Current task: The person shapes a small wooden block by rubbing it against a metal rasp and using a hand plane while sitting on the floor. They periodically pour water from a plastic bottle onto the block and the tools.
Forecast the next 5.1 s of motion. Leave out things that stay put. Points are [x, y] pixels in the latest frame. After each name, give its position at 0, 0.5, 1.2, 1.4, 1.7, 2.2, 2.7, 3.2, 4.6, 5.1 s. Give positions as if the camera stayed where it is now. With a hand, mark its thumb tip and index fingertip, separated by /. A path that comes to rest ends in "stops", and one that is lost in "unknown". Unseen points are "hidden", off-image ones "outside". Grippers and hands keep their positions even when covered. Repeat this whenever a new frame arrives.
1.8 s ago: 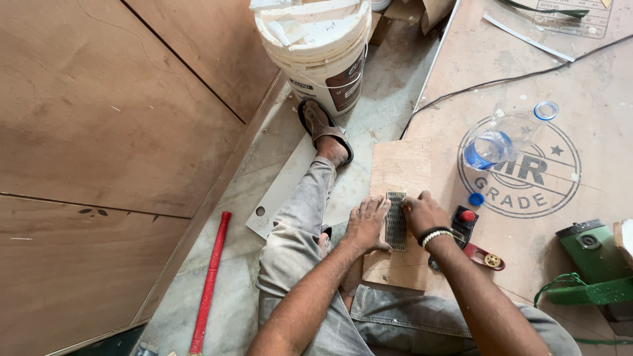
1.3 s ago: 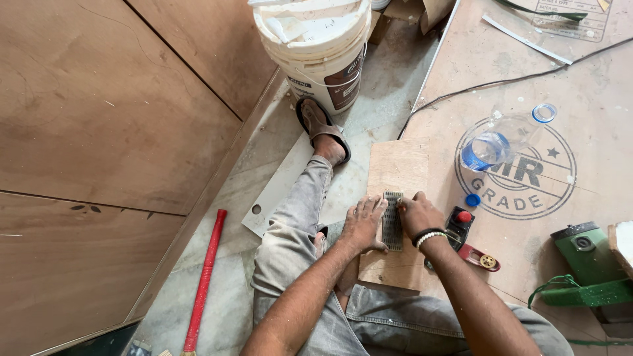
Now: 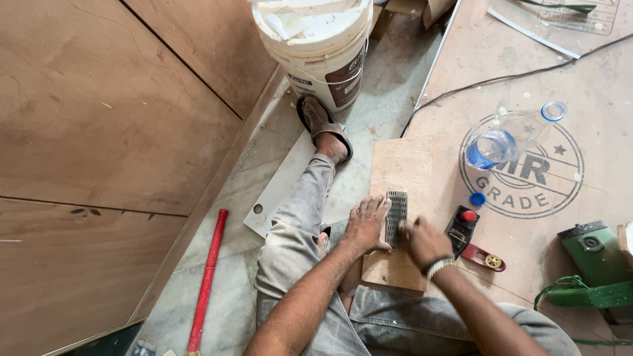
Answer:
orange metal plane blade: [403, 231] [402, 233] [403, 206] [400, 240] [404, 200] [400, 205] [402, 206] stops
right hand: [407, 232]/[403, 230] [405, 232]/[403, 232] [404, 211]/[402, 211] [403, 237]/[399, 233] [405, 205]/[404, 206] [401, 209]/[399, 210] [404, 210]/[402, 210] stops

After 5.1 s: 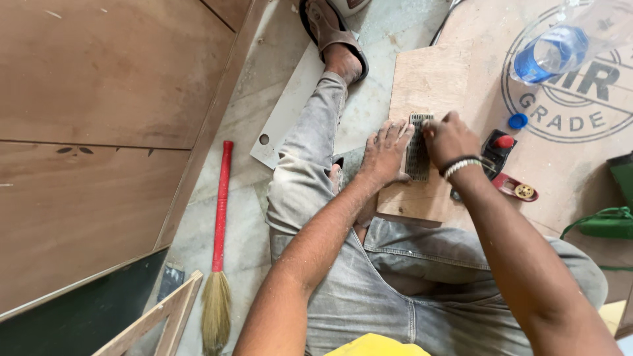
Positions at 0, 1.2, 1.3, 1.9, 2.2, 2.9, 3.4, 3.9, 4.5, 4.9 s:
orange metal plane blade: [425, 129] [472, 160] [470, 162] [473, 162] [472, 162] [470, 136] [456, 135] [444, 143] [454, 137] [515, 166]
left hand: [409, 184]/[409, 128] [420, 163]/[405, 116] [426, 138]/[416, 116] [478, 142]/[486, 130] [476, 140]/[487, 124] [454, 128]/[457, 113] [448, 144]/[443, 136] [424, 127]/[431, 131] [434, 122]/[432, 112] [411, 210]/[398, 199]
right hand: [426, 137]/[424, 137] [491, 146]/[460, 144] [492, 150]/[461, 149] [497, 150]/[462, 153] [495, 148]/[463, 149] [465, 150]/[479, 135] [447, 154]/[465, 133] [444, 155]/[447, 136] [471, 130]/[447, 131] [529, 155]/[508, 151]

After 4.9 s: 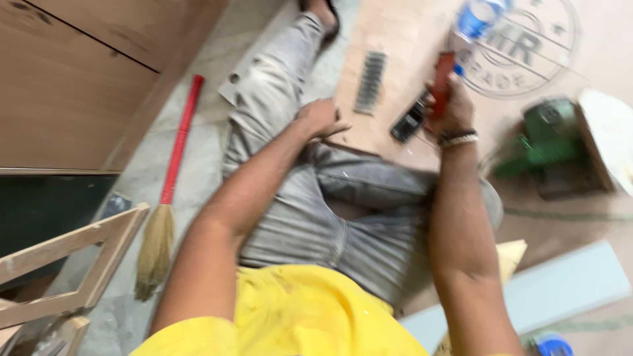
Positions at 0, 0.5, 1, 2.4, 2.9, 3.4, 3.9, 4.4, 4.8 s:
orange metal plane blade: [442, 83] [436, 103] [419, 106] [386, 93] [367, 107] [369, 104] [369, 94] [373, 73] [369, 100]
left hand: [349, 125]/[340, 119] [341, 164]/[307, 153] [341, 182]/[311, 160] [350, 105]/[359, 53] [356, 113]/[361, 56] stops
right hand: [453, 70]/[437, 70] [450, 103]/[439, 93] [433, 104]/[418, 95] [380, 99]/[384, 90] [371, 108]/[369, 100] [373, 102]/[374, 100] [374, 95]/[374, 92] [377, 83]/[377, 81] [373, 98]/[377, 99]

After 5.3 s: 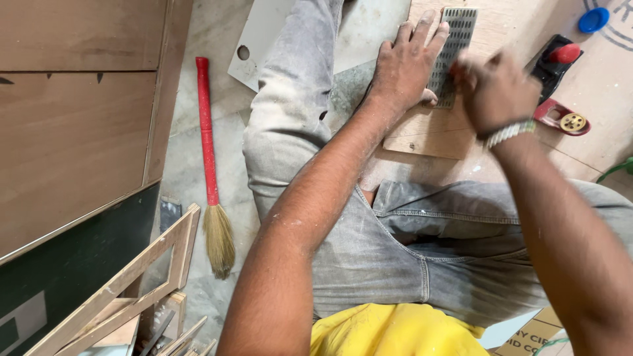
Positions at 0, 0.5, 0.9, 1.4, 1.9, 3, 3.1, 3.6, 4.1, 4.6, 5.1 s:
orange metal plane blade: [456, 70] [458, 61] [455, 88] [454, 87] [451, 79] [465, 29] [463, 46] [463, 54] [460, 66] [460, 79] [459, 75]
left hand: [428, 82]/[443, 18] [432, 87]/[443, 20] [435, 92]/[445, 16] [425, 71]/[449, 15] [433, 101]/[445, 18] [435, 100]/[443, 19] [435, 99]/[444, 18] [437, 92]/[446, 16] [437, 96]/[445, 16] [435, 91]/[443, 17] [429, 86]/[443, 14]
right hand: [464, 70]/[463, 67] [468, 66]/[470, 62] [461, 86]/[466, 86] [460, 85]/[461, 81] [456, 84]/[459, 79] [471, 42]/[472, 38] [465, 58]/[468, 54] [465, 62]/[467, 60] [468, 70]/[465, 65] [464, 81]/[464, 77] [465, 80]/[467, 77]

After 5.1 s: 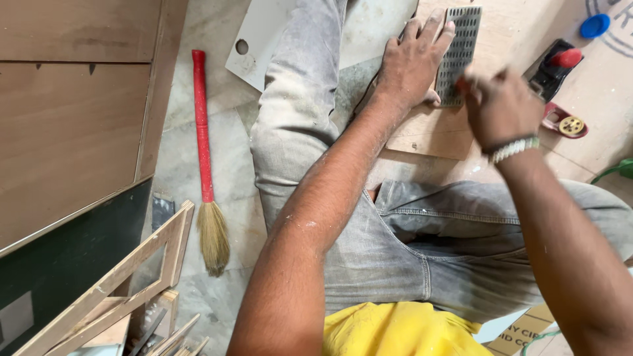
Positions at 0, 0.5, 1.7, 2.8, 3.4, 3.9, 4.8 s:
orange metal plane blade: [461, 85] [460, 89] [462, 71] [467, 40] [461, 76] [460, 93] [469, 32]
left hand: [430, 94]/[446, 25] [435, 97]/[450, 22] [437, 101]/[450, 28] [431, 88]/[444, 31] [430, 75]/[446, 28] [432, 75]/[449, 24] [432, 89]/[448, 30]
right hand: [467, 90]/[468, 87] [461, 88]/[466, 85] [470, 74]/[472, 75] [472, 57]/[472, 50] [462, 82]/[466, 81] [458, 97]/[467, 101] [470, 46]/[475, 41]

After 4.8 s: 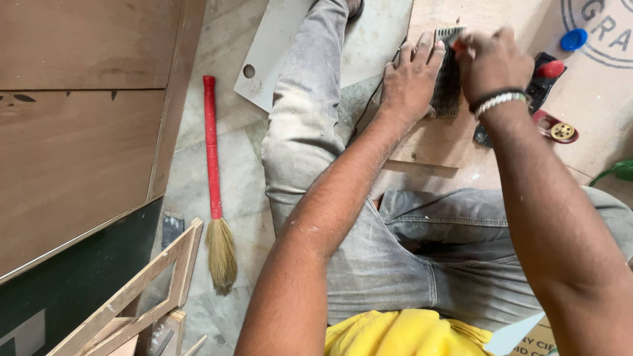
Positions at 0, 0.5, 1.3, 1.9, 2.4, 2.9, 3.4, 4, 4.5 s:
orange metal plane blade: [458, 44] [458, 50] [451, 101] [454, 50] [456, 43] [458, 44] [460, 40] [455, 76] [450, 81]
left hand: [427, 100]/[438, 44] [425, 92]/[438, 39] [424, 92]/[435, 42] [418, 87]/[434, 45] [421, 91]/[436, 42] [423, 95]/[434, 45] [422, 91]/[437, 44] [421, 86]/[436, 41] [424, 77]/[438, 36]
right hand: [460, 57]/[464, 53] [459, 63]/[461, 58] [452, 101]/[456, 95] [453, 66]/[458, 62] [458, 56]/[459, 57] [462, 57]/[461, 54] [462, 54]/[462, 56] [457, 86]/[461, 86] [458, 87]/[457, 83]

